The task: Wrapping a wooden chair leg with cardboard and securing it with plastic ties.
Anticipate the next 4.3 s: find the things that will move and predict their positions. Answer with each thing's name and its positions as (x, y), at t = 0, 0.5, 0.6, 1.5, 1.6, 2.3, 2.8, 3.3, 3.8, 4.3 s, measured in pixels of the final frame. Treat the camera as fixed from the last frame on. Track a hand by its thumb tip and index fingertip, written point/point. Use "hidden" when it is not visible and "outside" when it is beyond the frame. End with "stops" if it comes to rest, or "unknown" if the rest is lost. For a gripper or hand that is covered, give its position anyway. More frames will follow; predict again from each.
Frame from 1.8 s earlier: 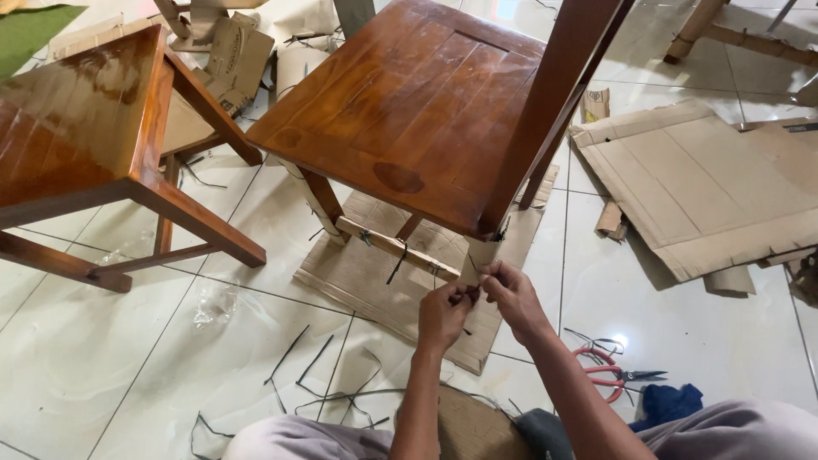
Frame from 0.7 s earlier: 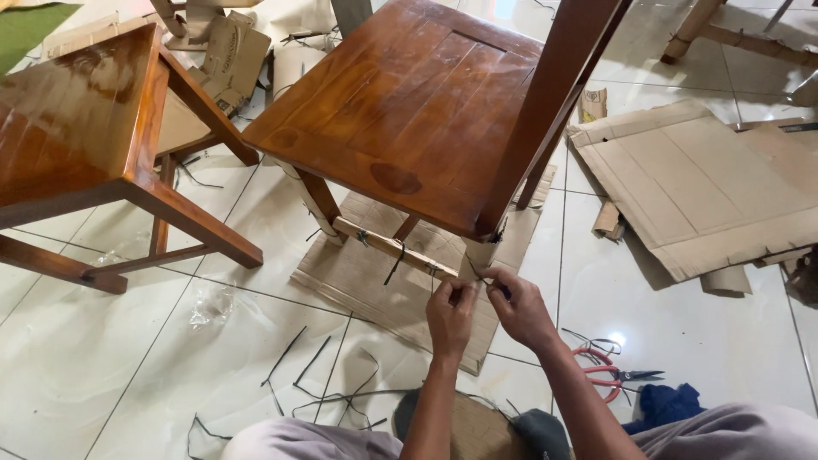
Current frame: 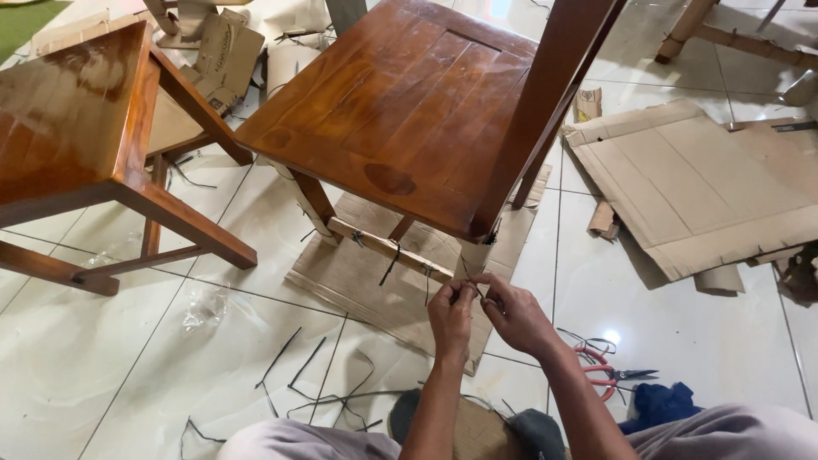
black plastic tie: (472, 281) (473, 282) (473, 281) (482, 276) (483, 276) (477, 279) (469, 271) (474, 265) (476, 262) (480, 262)
left hand: (473, 287)/(476, 291) (472, 283)/(477, 287) (469, 283)/(475, 288) (472, 279)/(476, 275) (474, 279)/(477, 277) (478, 285)/(471, 288) (450, 271)/(444, 275) (424, 252)/(436, 258) (423, 239)/(437, 264) (434, 233)/(443, 244)
right hand: (486, 306)/(476, 283) (478, 293)/(471, 281) (476, 293)/(471, 282) (484, 285)/(484, 285) (485, 284)/(489, 277) (484, 285)/(482, 281) (499, 275)/(500, 270) (504, 280)/(500, 283) (521, 255)/(512, 264) (521, 221)/(524, 238)

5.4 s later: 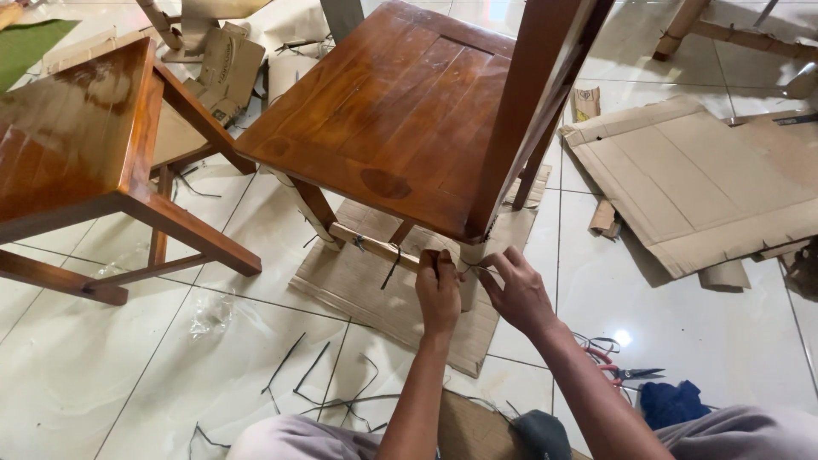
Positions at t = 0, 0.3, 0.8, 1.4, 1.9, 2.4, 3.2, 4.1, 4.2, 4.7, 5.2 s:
left hand: (444, 252)/(452, 268) (443, 253)/(450, 269) (446, 257)/(453, 271) (423, 258)/(432, 268) (476, 282)/(455, 271) (473, 270)/(467, 267) (468, 268)/(473, 268) (472, 268)/(477, 265) (471, 269)/(476, 265) (474, 271)/(478, 269) (475, 275)/(477, 269)
right hand: (483, 273)/(482, 263) (485, 273)/(483, 269) (486, 275)/(482, 268) (487, 273)/(481, 271) (485, 275)/(481, 270) (484, 274)/(481, 271) (490, 284)/(476, 277) (485, 281)/(480, 282) (482, 281)/(478, 282) (485, 275)/(479, 273) (485, 274)/(476, 271)

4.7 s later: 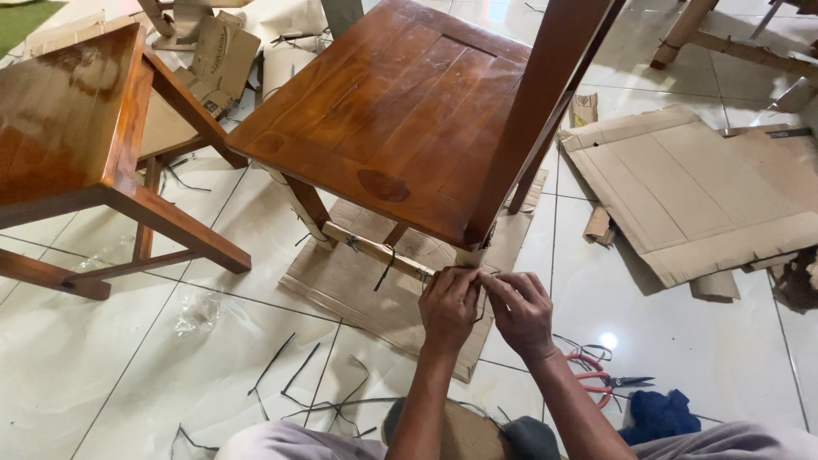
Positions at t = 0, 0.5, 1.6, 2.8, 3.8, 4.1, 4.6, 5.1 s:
left hand: (477, 275)/(481, 274) (478, 280)/(480, 274) (470, 275)/(472, 273) (472, 280)/(472, 278) (450, 274)/(453, 270) (462, 272)/(461, 272) stops

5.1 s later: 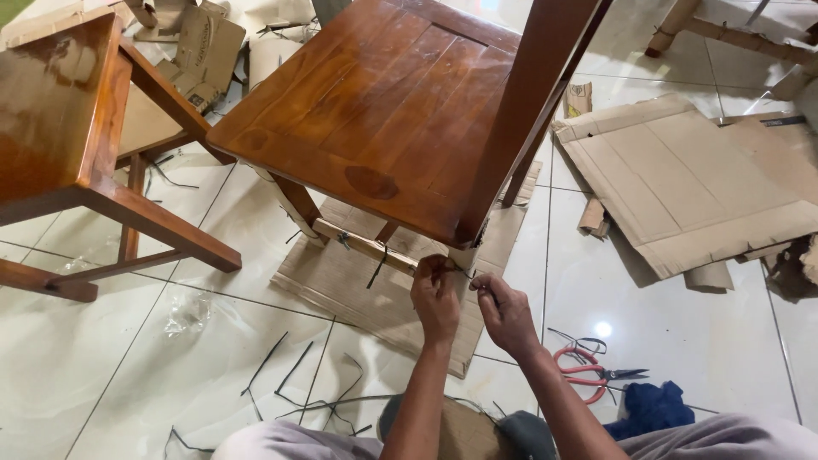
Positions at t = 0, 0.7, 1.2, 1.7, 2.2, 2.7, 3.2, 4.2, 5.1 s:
black plastic tie: (463, 271) (468, 276) (468, 298) (461, 275) stops
black plastic tie: (334, 402) (334, 402) (334, 402) (334, 402) (334, 402) (334, 402) (331, 406) (370, 352) (500, 344)
left hand: (450, 267)/(450, 265) (489, 269)/(456, 248) (491, 277)/(457, 254) (464, 289)/(448, 269) (433, 337)/(434, 333) (398, 362)/(397, 366) (342, 407)/(346, 395) (379, 349)/(378, 350) (463, 311)/(438, 280)
right hand: (484, 294)/(471, 286) (483, 292)/(475, 285) (478, 315)/(476, 304) (485, 368)/(485, 363) (489, 383)/(487, 380) (457, 386)/(456, 381) (427, 390)/(427, 387) (400, 357)/(400, 355) (513, 301)/(518, 304)

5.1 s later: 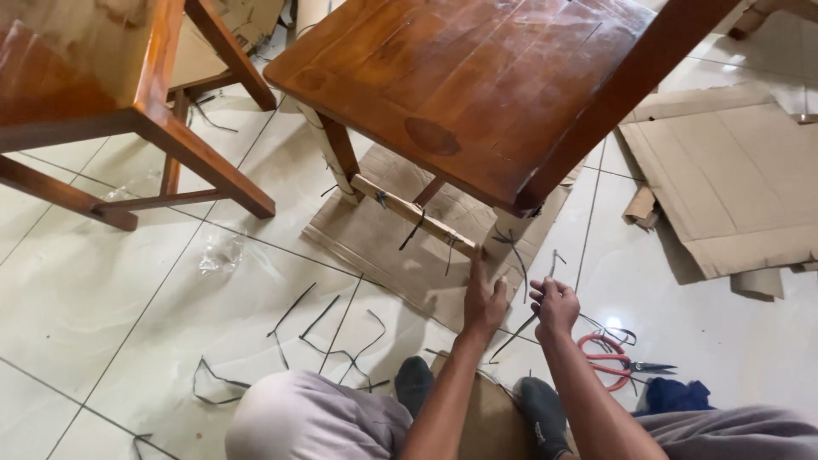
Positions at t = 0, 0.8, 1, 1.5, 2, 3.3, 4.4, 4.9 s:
black plastic tie: (533, 317) (523, 280) (517, 275) (497, 269) (489, 287) stops
left hand: (503, 279)/(480, 246) (488, 251)/(495, 235) (472, 246)/(481, 240) (476, 281)/(473, 286) (491, 290)/(487, 293) (484, 303)/(488, 296) (493, 294)/(486, 297) (487, 287)/(485, 296)
right hand: (550, 277)/(553, 281) (509, 269)/(499, 241) (506, 267)/(498, 243) (514, 268)/(518, 250) (497, 296)/(494, 288) (484, 284)/(486, 283) (499, 294)/(497, 290) (492, 294)/(493, 291)

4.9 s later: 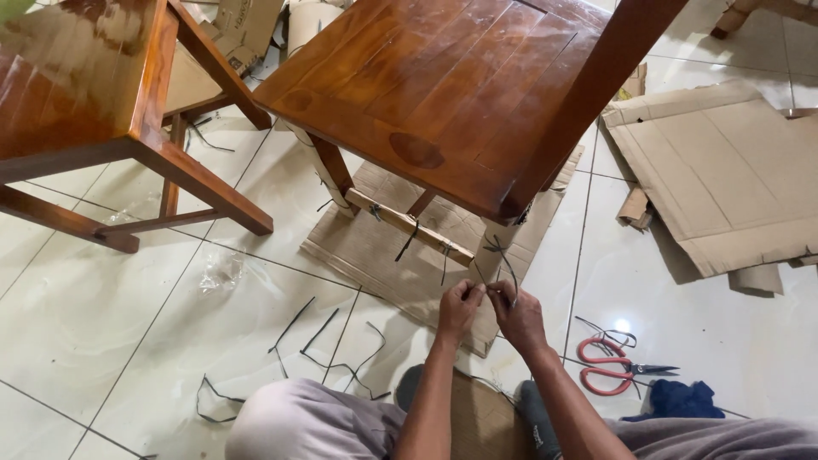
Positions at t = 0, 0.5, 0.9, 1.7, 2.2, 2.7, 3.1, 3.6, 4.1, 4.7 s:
black plastic tie: (486, 285) (486, 283) (488, 279) (491, 273) (494, 268) (497, 270) (494, 269) (488, 271) (491, 276) (489, 283)
left hand: (485, 287)/(483, 296) (468, 272)/(485, 286) (490, 292)/(494, 285) (462, 276)/(461, 283) (454, 262)/(462, 268) (461, 243)/(465, 248) (467, 235)/(472, 243) (462, 253)/(466, 260) (478, 262)/(485, 269) (492, 275)/(490, 279)
right hand: (490, 293)/(491, 291) (494, 287)/(490, 292) (491, 289)/(489, 293) (520, 271)/(524, 274) (541, 252)/(530, 265) (529, 254)/(523, 269) (521, 263)/(523, 280) (504, 273)/(510, 282) (500, 285)/(501, 282) (491, 292)/(491, 292)

